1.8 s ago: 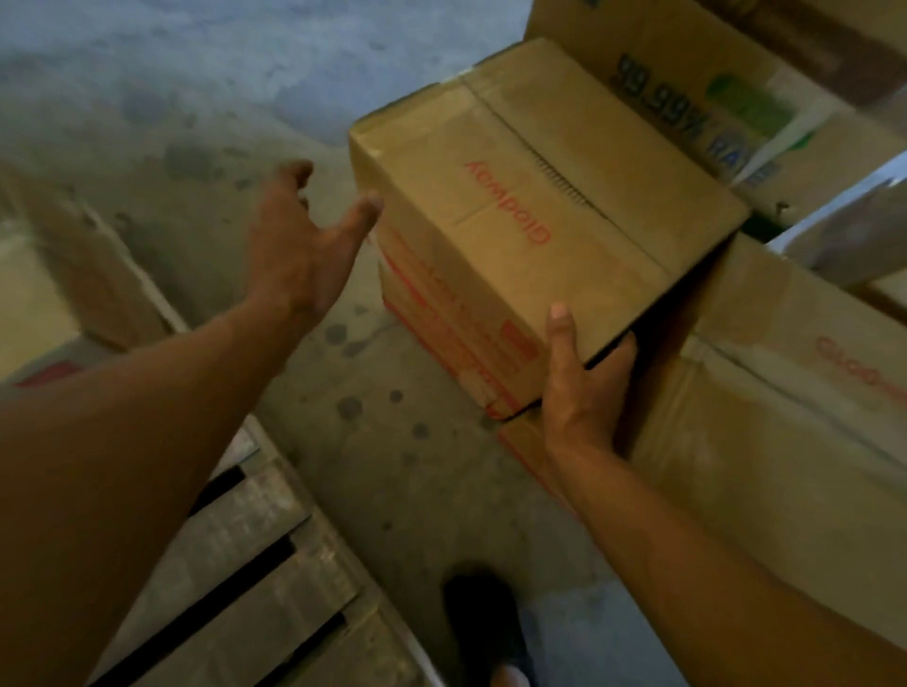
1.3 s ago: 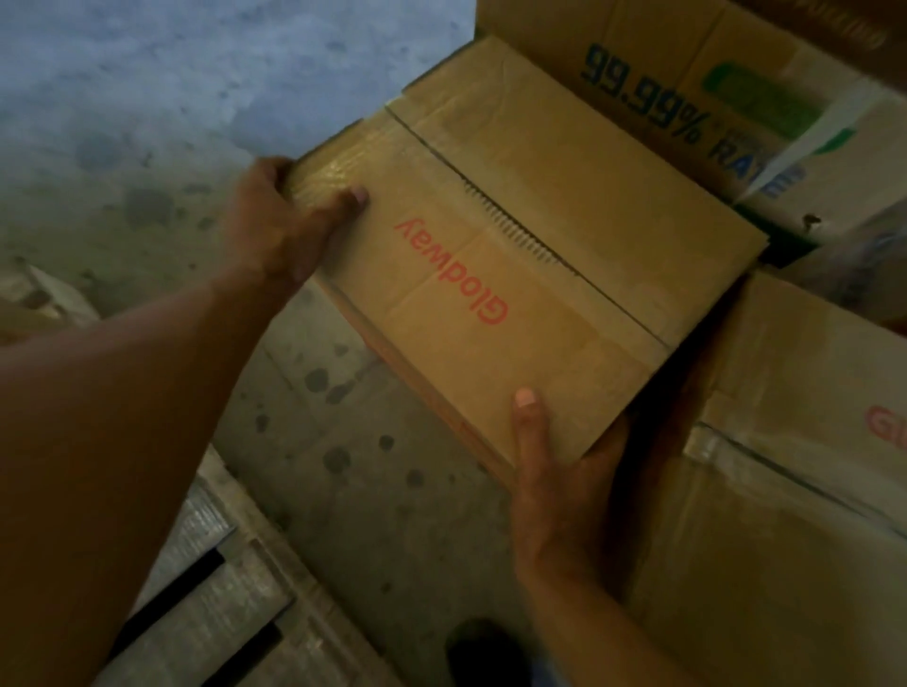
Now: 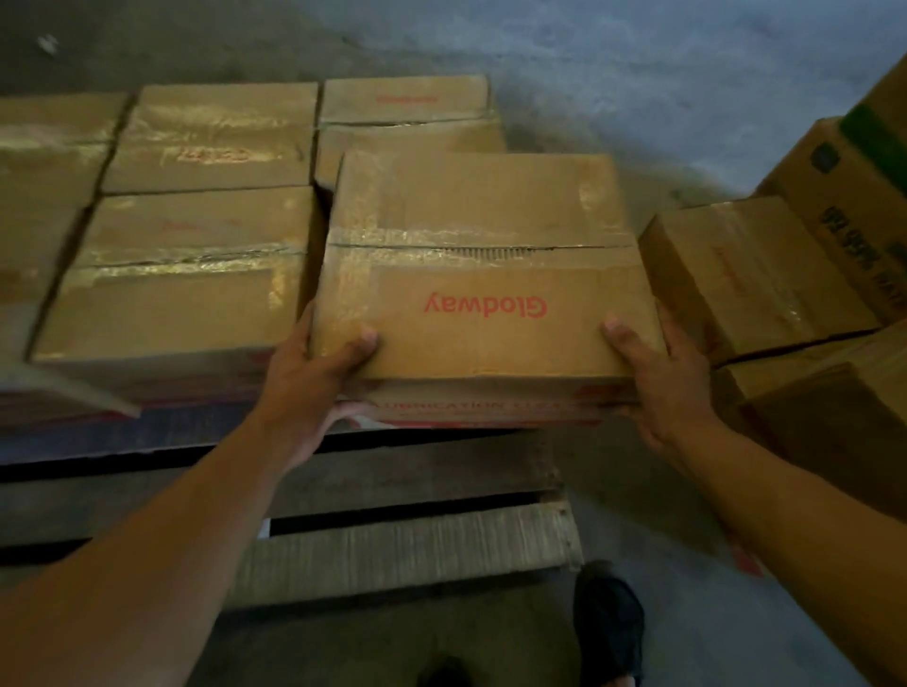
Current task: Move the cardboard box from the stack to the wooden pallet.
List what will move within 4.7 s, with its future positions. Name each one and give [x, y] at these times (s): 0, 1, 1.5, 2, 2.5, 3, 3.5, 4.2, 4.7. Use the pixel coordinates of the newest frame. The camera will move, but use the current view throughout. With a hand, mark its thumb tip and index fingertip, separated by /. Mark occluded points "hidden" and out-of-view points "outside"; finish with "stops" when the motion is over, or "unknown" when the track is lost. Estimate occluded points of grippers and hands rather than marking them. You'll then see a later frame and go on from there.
brown carton with red Glodway logo: [482, 283] [428, 277] [424, 269] [416, 269] [429, 293] stops
brown carton with red Glodway logo: [836, 418] [836, 418] [836, 418] [836, 418] [836, 418] [836, 418] outside outside outside
left hand: [375, 331]/[347, 292] [345, 317]/[320, 305] [342, 312]/[315, 347] [363, 321]/[344, 345] [722, 303]/[690, 329] outside outside/[865, 302] [837, 582]/[791, 476] outside/[461, 622]
right hand: [612, 315]/[631, 291] [511, 294]/[528, 280] [506, 287]/[521, 279] [521, 285]/[557, 271] outside outside outside outside outside

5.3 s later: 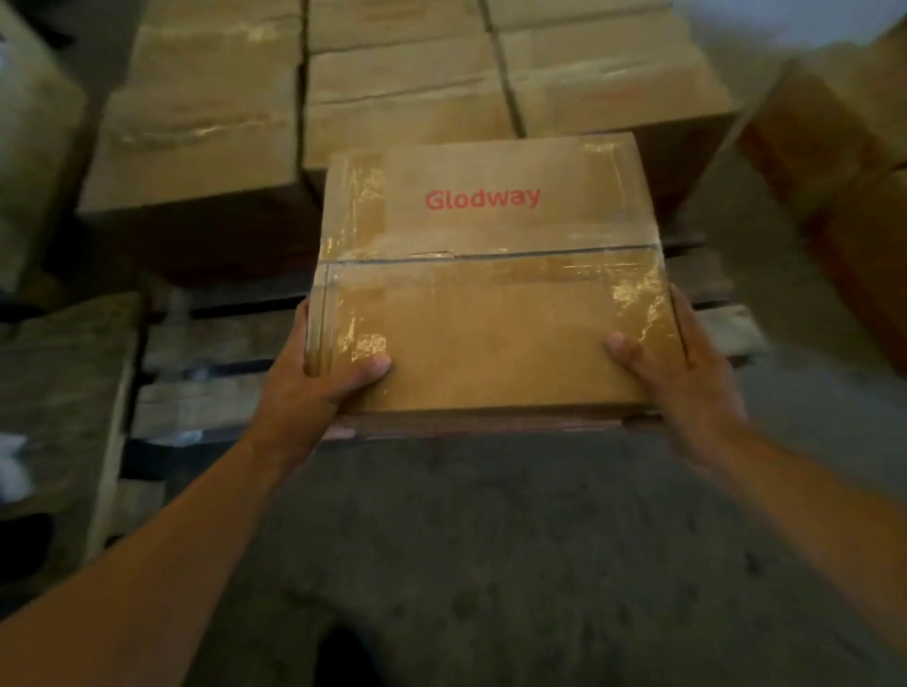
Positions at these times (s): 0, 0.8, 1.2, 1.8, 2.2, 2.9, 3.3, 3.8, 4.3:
brown carton with red Glodway logo: [489, 283] [184, 308] [206, 303] [212, 303] [198, 299] stops
brown carton with red Glodway logo: [864, 269] [864, 269] [864, 269] [864, 269] [864, 269] [864, 269] [864, 269] outside outside
left hand: [391, 365]/[334, 295] [51, 368]/[38, 337] [73, 363]/[74, 336] [69, 362]/[68, 339] [93, 356]/[23, 326] outside/[886, 160] outside outside outside/[903, 201]
right hand: [608, 332]/[659, 277] [212, 328]/[279, 285] [234, 327]/[295, 287] [233, 326]/[293, 286] [329, 328]/[383, 295] outside outside outside outside

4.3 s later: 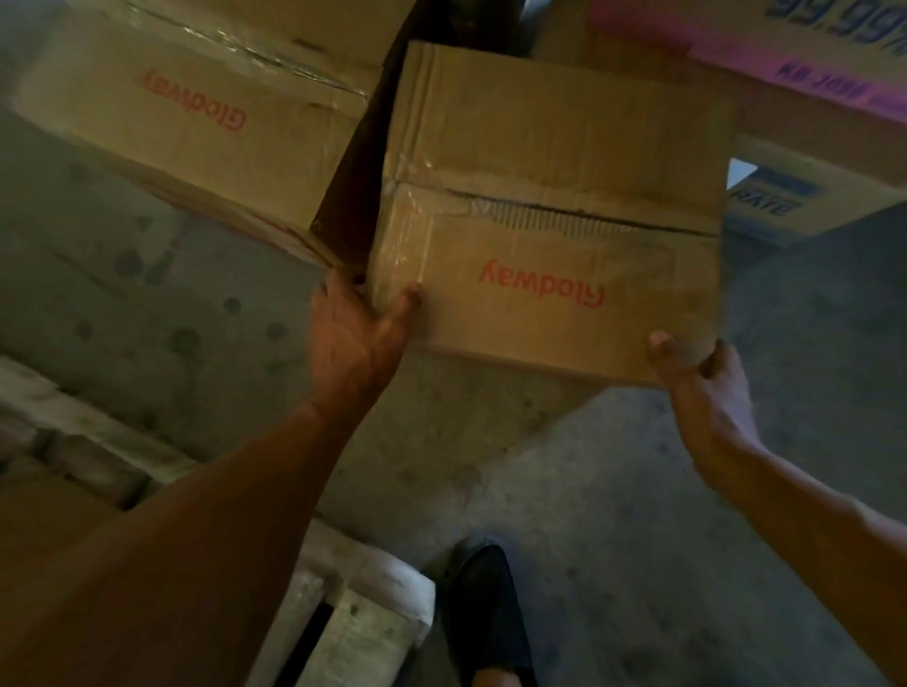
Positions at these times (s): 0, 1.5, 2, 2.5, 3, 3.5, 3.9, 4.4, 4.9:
brown carton with red Glodway logo: [553, 220] outside outside outside outside outside stops
left hand: [419, 285]/[367, 273] outside outside outside outside outside unknown
right hand: [658, 331]/[689, 326] outside outside outside outside outside outside outside [199, 189]/[306, 155]

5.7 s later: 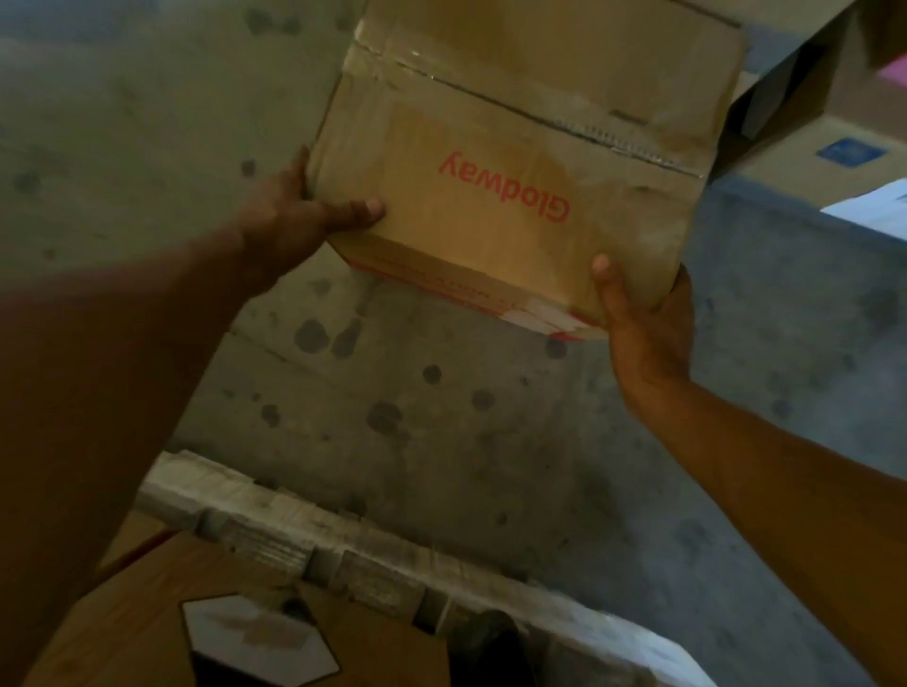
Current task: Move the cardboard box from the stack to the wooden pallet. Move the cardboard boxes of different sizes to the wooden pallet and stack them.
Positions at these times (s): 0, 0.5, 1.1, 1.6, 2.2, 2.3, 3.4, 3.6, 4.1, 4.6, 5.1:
brown carton with red Glodway logo: [524, 156] [544, 168] [775, 365] outside outside outside outside outside outside stops
left hand: [387, 197]/[303, 145] [441, 249]/[334, 176] outside outside outside outside outside outside unknown
right hand: [599, 254]/[653, 247] [704, 239]/[726, 225] outside outside outside outside outside outside unknown

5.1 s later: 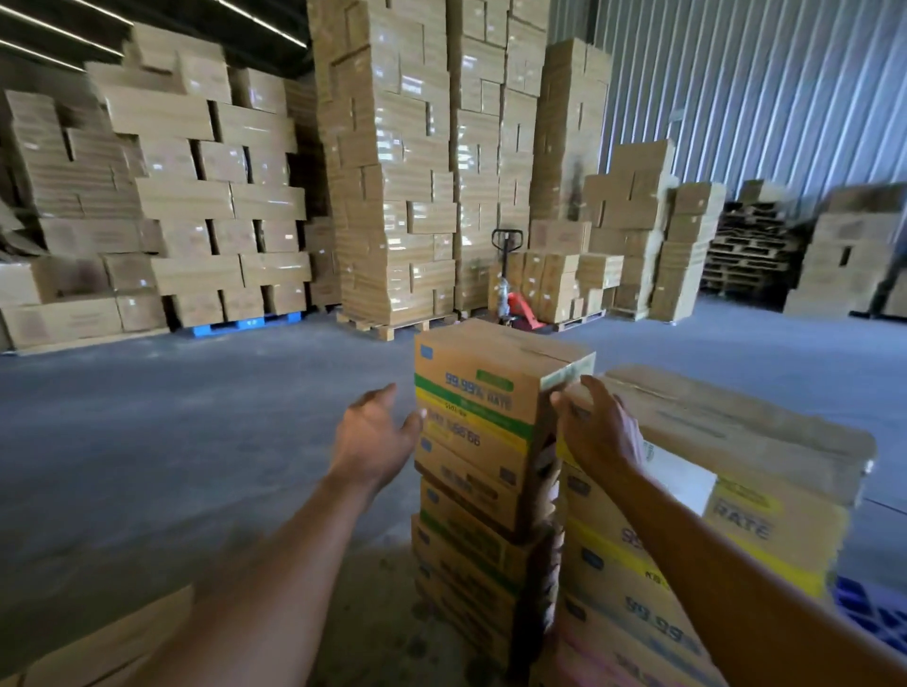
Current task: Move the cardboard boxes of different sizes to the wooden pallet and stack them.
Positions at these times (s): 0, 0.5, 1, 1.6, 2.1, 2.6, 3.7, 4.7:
large carton with green stripe: [499, 380] [499, 380] [499, 380] [495, 373] [488, 364] [460, 311] [204, 430] outside
left hand: [422, 410]/[395, 394] [447, 339]/[430, 334] [446, 326]/[441, 319] [434, 327]/[430, 335] [430, 325]/[432, 322] [400, 296]/[394, 290] [19, 497]/outside outside
right hand: [556, 393]/[571, 385] [530, 343]/[549, 340] [529, 353]/[554, 355] [530, 367]/[556, 377] [522, 355]/[549, 367] [503, 300]/[533, 303] [333, 390]/[350, 370] [110, 480]/[155, 447]

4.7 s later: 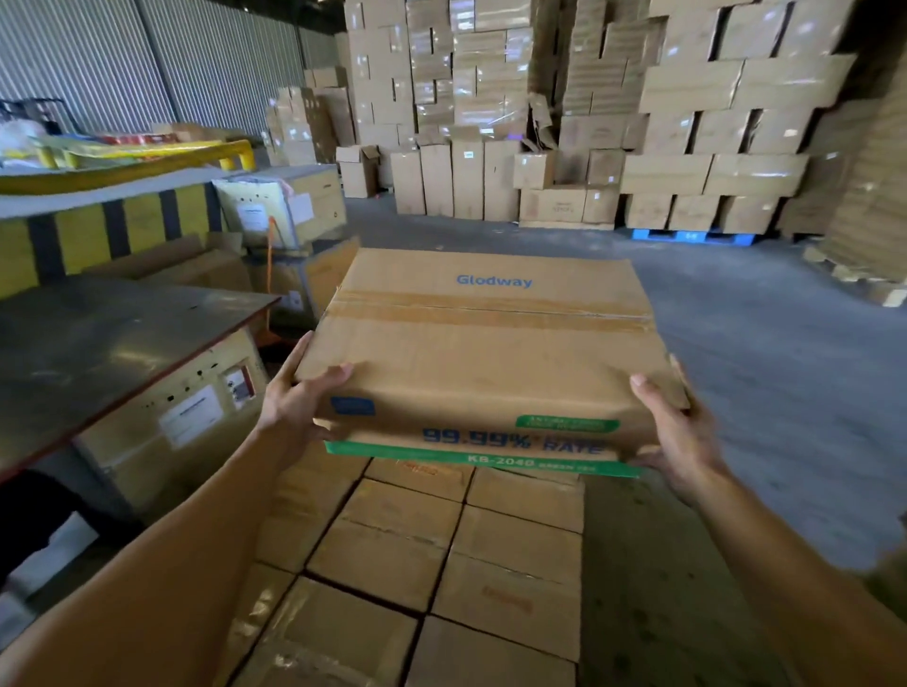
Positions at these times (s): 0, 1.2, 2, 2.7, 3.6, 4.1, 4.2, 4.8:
large carton with green stripe: [482, 361] [390, 384] [410, 429] [402, 429] [378, 418] [378, 418] [378, 418] hidden
left hand: [350, 368]/[315, 331] [336, 390]/[325, 372] [362, 433]/[357, 417] [349, 433]/[345, 419] [359, 403]/[351, 392] [378, 383]/[393, 354] [408, 398]/[430, 366] outside
right hand: [634, 376]/[668, 359] [451, 402]/[478, 396] [469, 452]/[491, 445] [456, 451]/[478, 446] [459, 414]/[484, 412] [550, 427]/[622, 427] [630, 474]/[716, 479] unknown

